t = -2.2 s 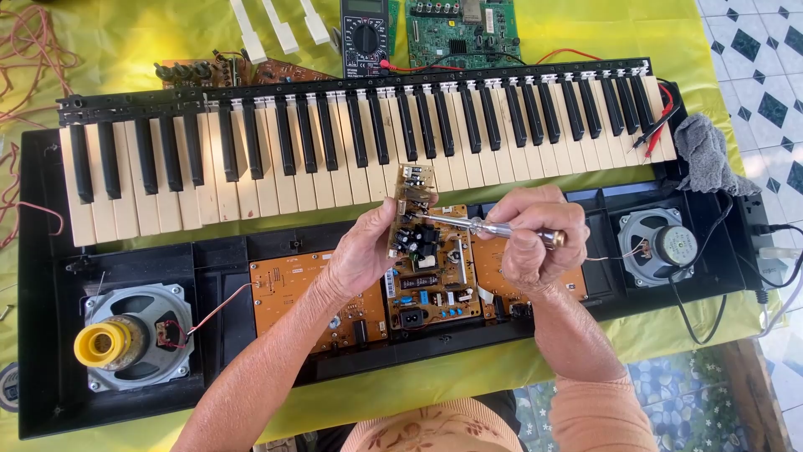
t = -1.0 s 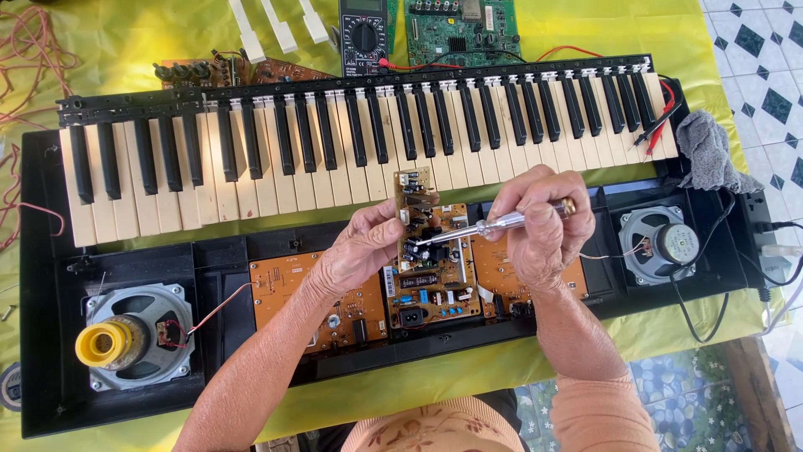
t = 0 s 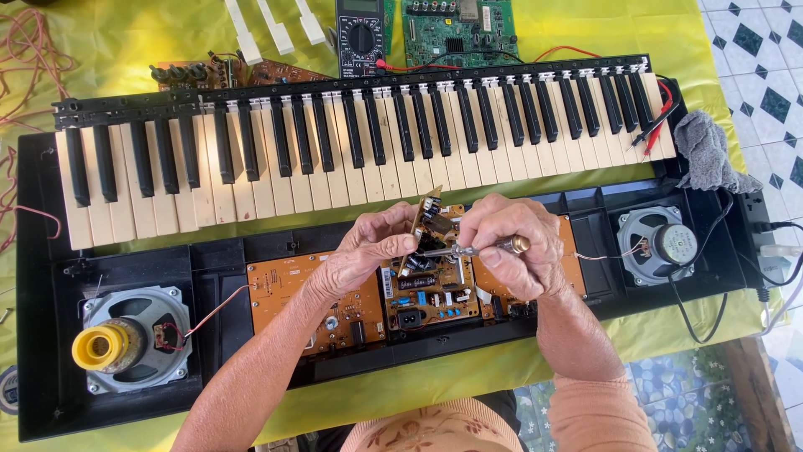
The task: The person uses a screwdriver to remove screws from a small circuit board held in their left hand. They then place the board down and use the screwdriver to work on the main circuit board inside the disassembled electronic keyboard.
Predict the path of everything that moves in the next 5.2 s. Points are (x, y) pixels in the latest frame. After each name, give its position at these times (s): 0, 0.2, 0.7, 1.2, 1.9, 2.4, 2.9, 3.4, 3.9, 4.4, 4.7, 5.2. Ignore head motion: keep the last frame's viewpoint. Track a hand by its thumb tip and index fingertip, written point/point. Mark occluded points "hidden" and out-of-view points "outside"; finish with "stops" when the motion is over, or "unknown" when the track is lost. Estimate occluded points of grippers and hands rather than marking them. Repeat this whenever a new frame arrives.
small circuit board: (424, 234) (422, 229) (415, 228) (414, 227) (414, 232) (413, 233) (404, 212) (398, 206) (403, 212) (400, 219) (400, 223) (401, 227)
clear-handled tester screwdriver: (470, 250) (466, 246) (483, 237) (477, 239) (486, 233) (475, 235) (494, 228) (490, 230) (488, 230) (516, 216) (511, 204) (506, 211)
left hand: (424, 240)/(437, 216) (423, 234)/(435, 206) (413, 226)/(433, 200) (403, 225)/(427, 210) (398, 225)/(420, 228) (402, 226)/(409, 241) (382, 206)/(417, 198) (376, 192)/(409, 195) (381, 204)/(414, 199) (378, 205)/(413, 204) (381, 201)/(418, 208) (383, 207)/(416, 217)
right hand: (479, 248)/(472, 244) (465, 248)/(469, 238) (498, 237)/(502, 226) (480, 235)/(491, 224) (504, 223)/(510, 214) (482, 228)/(490, 219) (532, 214)/(532, 209) (522, 225)/(523, 210) (519, 224)/(521, 210) (568, 192)/(556, 190) (555, 179)/(549, 178) (549, 190)/(544, 186)

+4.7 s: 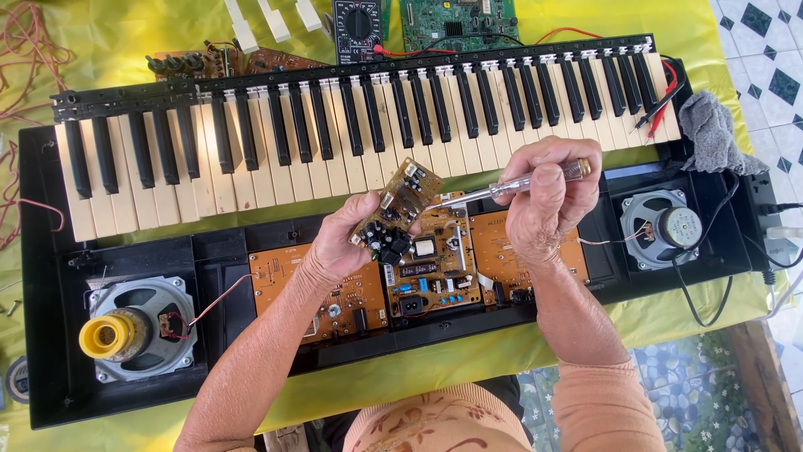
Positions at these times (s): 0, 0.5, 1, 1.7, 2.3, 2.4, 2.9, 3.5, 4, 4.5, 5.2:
small circuit board: (398, 210) (399, 213) (399, 212) (421, 241) (388, 299) (387, 300) (386, 304) (383, 309) (382, 313) stops
clear-handled tester screwdriver: (508, 187) (504, 194) (498, 199) (522, 279) (496, 327) (491, 326) (477, 323) (467, 320) (465, 324) (483, 349) (469, 335)
left hand: (378, 188)/(416, 194) (381, 193)/(414, 204) (381, 191)/(415, 202) (399, 222)/(432, 236) (355, 280)/(404, 285) (352, 280)/(401, 285) (355, 283)/(402, 280) (359, 288)/(394, 284) (359, 291)/(397, 286) (359, 297)/(397, 293) (366, 296)/(397, 302)
right hand: (552, 160)/(547, 161) (547, 172)/(542, 168) (533, 189)/(532, 179) (528, 301)/(535, 287) (521, 353)/(526, 340) (518, 350)/(521, 340) (501, 347)/(504, 335) (497, 337)/(494, 325) (498, 341)/(492, 330) (518, 383)/(505, 365) (499, 356)/(493, 344)

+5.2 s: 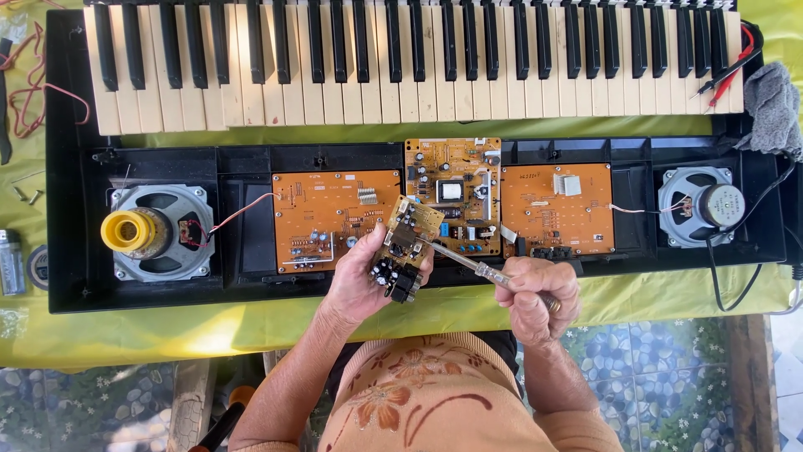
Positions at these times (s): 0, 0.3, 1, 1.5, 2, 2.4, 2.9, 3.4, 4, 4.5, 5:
small circuit board: (405, 246) (405, 245) (402, 242) (401, 240) (403, 228) (397, 222) (399, 224) (397, 231) (404, 234) (405, 235) (409, 239)
clear-handled tester screwdriver: (491, 274) (486, 282) (498, 283) (496, 278) (505, 279) (505, 294) (493, 299) (508, 300) (509, 299) (498, 305) (497, 307)
left hand: (390, 223)/(420, 234) (390, 223)/(418, 236) (382, 219)/(413, 230) (379, 215)/(415, 225) (376, 218)/(412, 212) (373, 218)/(409, 201) (385, 230)/(407, 199) (402, 258)/(405, 199) (411, 267)/(413, 202) stops
right hand: (520, 295)/(514, 286) (508, 305)/(504, 294) (531, 307)/(523, 294) (526, 299)/(520, 287) (543, 300)/(533, 288) (542, 318)/(533, 303) (514, 328)/(513, 312) (532, 328)/(528, 311) (540, 332)/(533, 312) (515, 338)/(514, 315) (512, 346)/(511, 317)

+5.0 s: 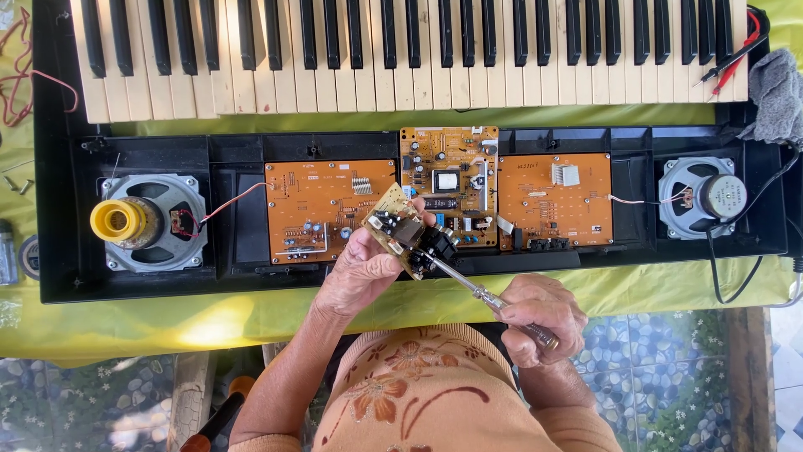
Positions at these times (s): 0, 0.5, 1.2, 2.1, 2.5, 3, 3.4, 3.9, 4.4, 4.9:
small circuit board: (403, 231) (401, 223) (394, 215) (393, 216) (394, 216) (393, 219) (402, 224) (401, 224) (411, 233) (422, 241)
clear-handled tester screwdriver: (492, 299) (506, 317) (476, 308) (474, 301) (475, 302) (480, 303) (478, 292) (487, 291) (507, 288) (515, 278)
left hand: (405, 259)/(411, 194) (394, 251)/(417, 199) (390, 242)/(404, 189) (397, 239)/(396, 186) (402, 244)/(395, 187) (407, 250)/(383, 189) (425, 253)/(390, 204) (425, 253)/(394, 199) (432, 262)/(411, 208) (437, 270)/(424, 214)
right hand: (506, 339)/(506, 309) (541, 363)/(529, 340) (487, 351)/(487, 334) (486, 339)/(474, 312) (491, 337)/(479, 316) (496, 333)/(489, 316) (497, 322)/(483, 305) (507, 316)/(493, 303) (531, 299)/(515, 296) (544, 275)/(522, 282)

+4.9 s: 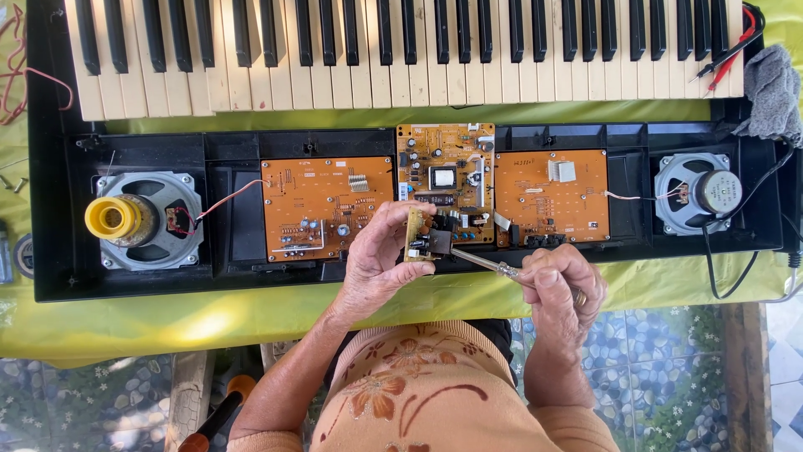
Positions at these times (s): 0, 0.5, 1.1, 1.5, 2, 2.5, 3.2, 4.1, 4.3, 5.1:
small circuit board: (422, 237) (424, 237) (417, 237) (411, 231) (402, 227) (404, 236) (414, 238) (416, 238) (416, 238) (402, 227)
clear-handled tester screwdriver: (514, 274) (505, 287) (483, 301) (476, 301) (463, 282) (462, 264) (463, 273) (463, 263) stops
left hand: (437, 266)/(424, 209) (428, 272)/(425, 213) (415, 263)/(414, 210) (416, 245)/(409, 195) (388, 235)/(401, 197) (376, 224)/(407, 213) (391, 215)/(422, 219) (391, 222)/(414, 218) (390, 222)/(415, 219) (380, 206)/(414, 212)
right hand: (544, 270)/(522, 278) (524, 301)/(512, 297) (494, 333)/(486, 314) (486, 333)/(475, 316) (470, 319)/(464, 293) (482, 297)/(474, 259) (469, 300)/(463, 282) (475, 267)/(468, 255) (461, 265)/(456, 255) (471, 261)/(469, 254)

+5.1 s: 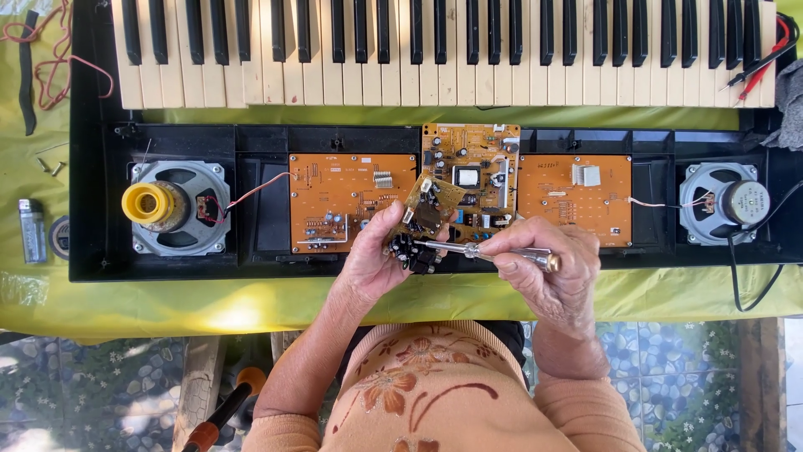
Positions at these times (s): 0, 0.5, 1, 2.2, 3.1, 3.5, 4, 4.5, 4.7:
clear-handled tester screwdriver: (486, 252) (521, 251) (520, 249) (529, 227) (527, 225) (526, 221) (507, 222) stops
right hand: (496, 255)/(492, 249) (551, 264)/(537, 254) (551, 262)/(530, 248) (575, 233)/(542, 227) (553, 232)/(550, 221) (557, 224)/(550, 218) (529, 224)/(525, 219) (542, 231)/(531, 223) (545, 232)/(536, 224)

